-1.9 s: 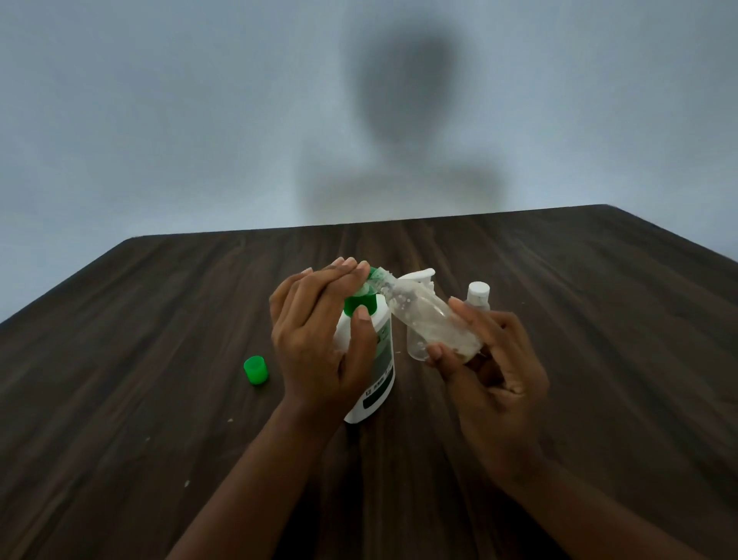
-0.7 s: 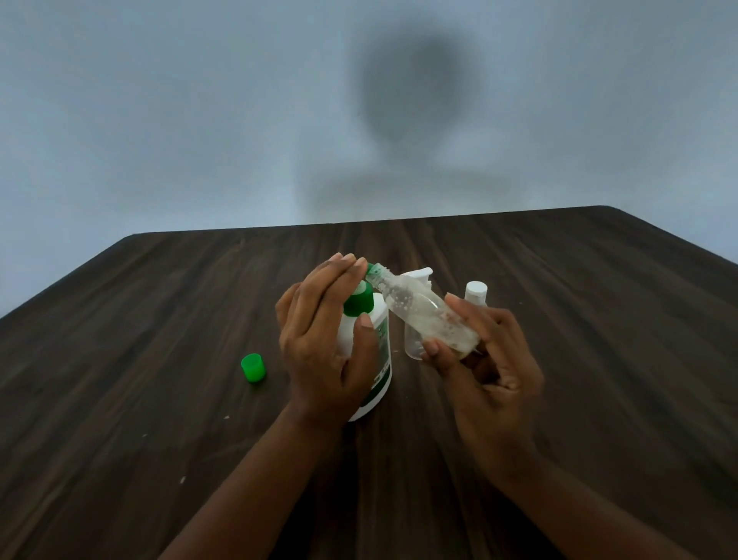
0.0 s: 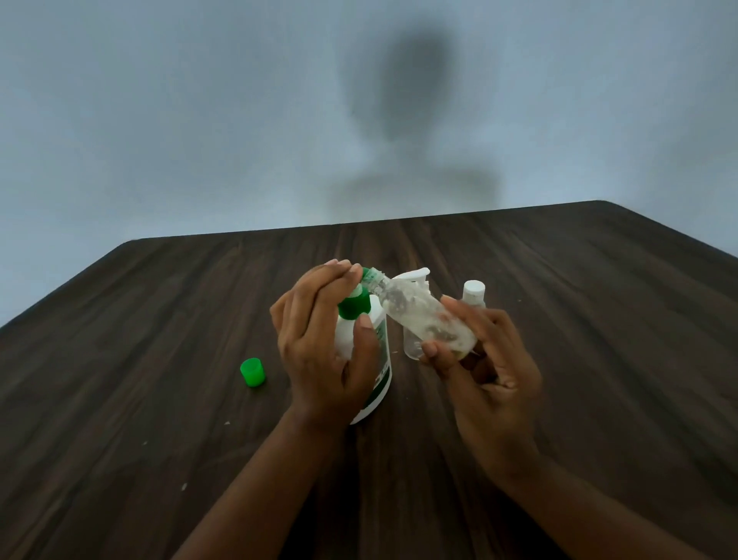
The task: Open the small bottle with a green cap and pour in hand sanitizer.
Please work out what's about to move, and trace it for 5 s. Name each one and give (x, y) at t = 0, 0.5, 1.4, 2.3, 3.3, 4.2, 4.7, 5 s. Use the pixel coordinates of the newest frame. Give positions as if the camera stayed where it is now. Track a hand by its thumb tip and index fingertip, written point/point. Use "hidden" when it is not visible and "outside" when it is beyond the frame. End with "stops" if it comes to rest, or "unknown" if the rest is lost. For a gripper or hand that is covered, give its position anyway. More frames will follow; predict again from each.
left hand: (360, 306)/(358, 270) (363, 309)/(353, 266) (368, 307)/(356, 260) (373, 313)/(361, 262) (369, 309)/(361, 257) (367, 308)/(356, 257) (360, 302)/(355, 257) (355, 296)/(362, 273)
right hand: (428, 343)/(440, 303) (421, 343)/(441, 301) (426, 341)/(441, 298) (427, 343)/(447, 293) (424, 340)/(445, 293) (419, 344)/(439, 299) (427, 339)/(448, 299) (433, 337)/(452, 294)

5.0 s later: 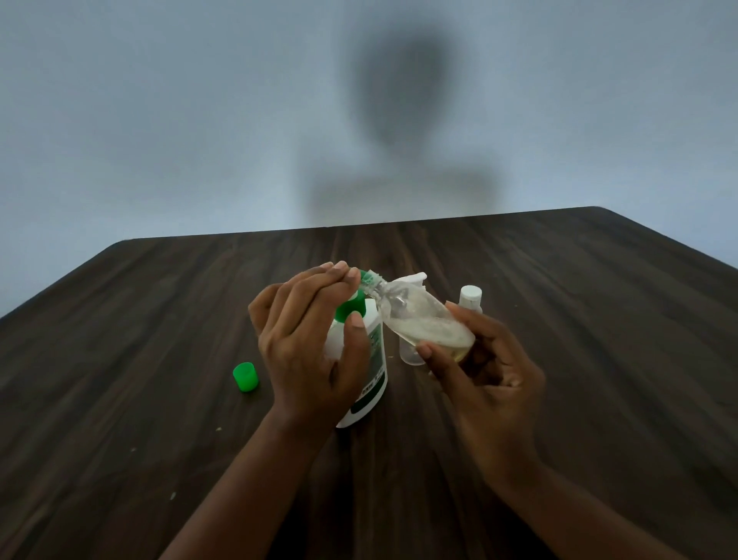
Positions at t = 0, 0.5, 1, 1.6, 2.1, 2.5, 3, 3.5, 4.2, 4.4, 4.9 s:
left hand: (351, 300)/(359, 276) (357, 302)/(357, 277) (360, 304)/(355, 262) (365, 305)/(356, 260) (359, 306)/(354, 257) (356, 304)/(358, 270) (358, 307)/(358, 275) (362, 307)/(358, 264) (363, 312)/(356, 271) (361, 309)/(352, 262) (361, 311)/(337, 255)
right hand: (431, 343)/(450, 299) (429, 348)/(448, 309) (423, 345)/(447, 310) (423, 342)/(440, 311) (417, 345)/(438, 312) (414, 351)/(438, 323) (414, 350)/(436, 322) (412, 346)/(436, 315) (407, 353)/(431, 322) stops

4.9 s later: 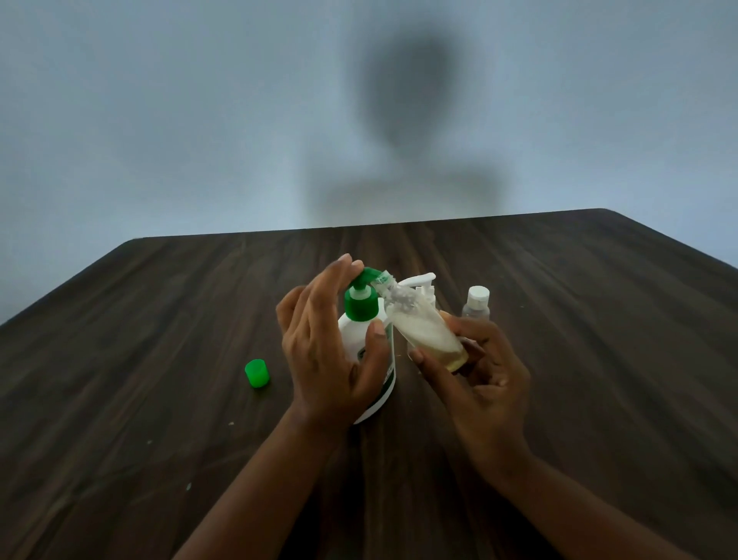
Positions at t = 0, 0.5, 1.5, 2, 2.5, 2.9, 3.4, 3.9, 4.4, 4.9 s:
left hand: (374, 311)/(350, 256) (367, 306)/(353, 258) (367, 303)/(363, 258) (373, 309)/(364, 264) (373, 310)/(371, 274) (373, 308)/(370, 276) (376, 303)/(372, 269) (381, 302)/(373, 265) (375, 301)/(370, 266) (376, 301)/(374, 274)
right hand: (413, 354)/(442, 323) (416, 350)/(438, 319) (415, 344)/(436, 315) (414, 341)/(440, 311) (420, 349)/(443, 319) (417, 346)/(438, 319) (420, 339)/(442, 312) (422, 338)/(441, 309) (415, 343)/(439, 311) (418, 345)/(438, 315)

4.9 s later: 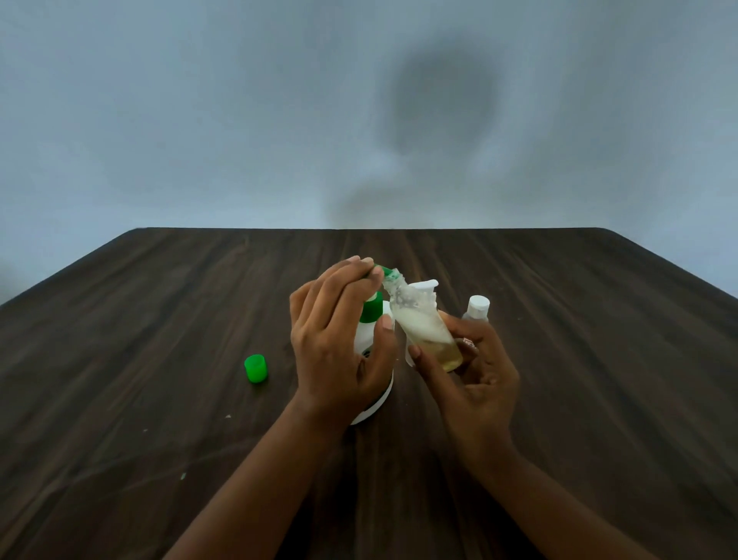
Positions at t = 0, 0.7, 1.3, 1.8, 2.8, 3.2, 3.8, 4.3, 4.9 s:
left hand: (380, 303)/(378, 277) (379, 300)/(374, 267) (377, 300)/(375, 267) (382, 308)/(377, 274) (371, 304)/(376, 265) (370, 302)/(371, 256) stops
right hand: (418, 348)/(439, 321) (414, 345)/(436, 316) (410, 346)/(434, 312) (412, 345)/(435, 318) (413, 350)/(431, 321) (412, 341)/(432, 309) stops

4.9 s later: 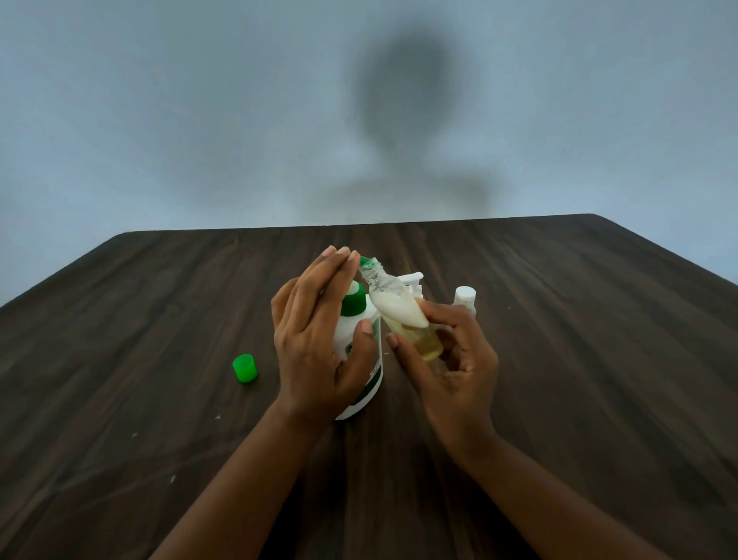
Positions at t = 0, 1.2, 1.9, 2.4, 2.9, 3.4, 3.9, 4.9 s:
left hand: (362, 307)/(351, 253) (363, 304)/(351, 253) (364, 307)/(351, 257) (369, 305)/(351, 254) (366, 306)/(354, 261) (370, 311)/(354, 261) (371, 314)/(359, 271) (361, 308)/(358, 272)

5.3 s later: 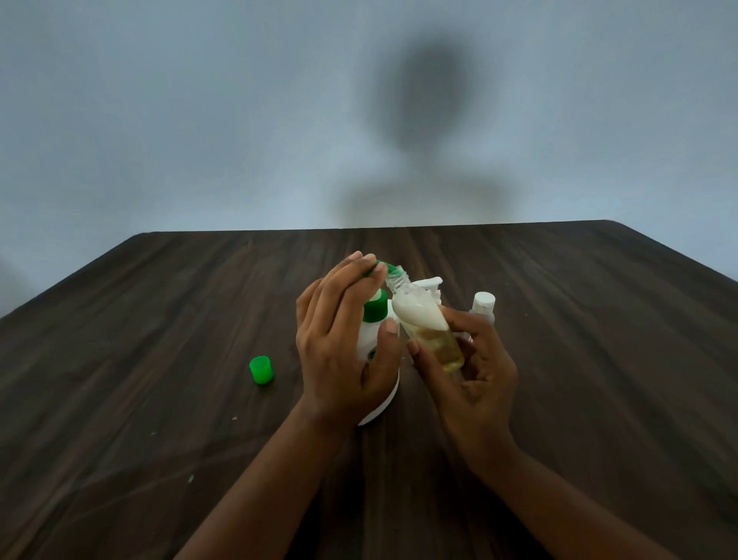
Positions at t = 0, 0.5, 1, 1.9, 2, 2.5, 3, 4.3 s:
small clear plastic bottle: (426, 321) (426, 322) (425, 323) (424, 331) (425, 329) (425, 331) (422, 328) (445, 337)
left hand: (385, 307)/(381, 269) (386, 307)/(381, 267) (386, 308)/(378, 267) (389, 315)/(381, 279) (388, 315)/(381, 276) (389, 314)/(380, 279) (386, 312)/(379, 277) (274, 390)/(273, 340)
right hand: (414, 346)/(435, 313) (408, 345)/(433, 313) (409, 347)/(435, 312) (407, 355)/(434, 318) (410, 353)/(435, 315) (407, 353)/(434, 322) (407, 350)/(431, 316) (438, 345)/(445, 326)

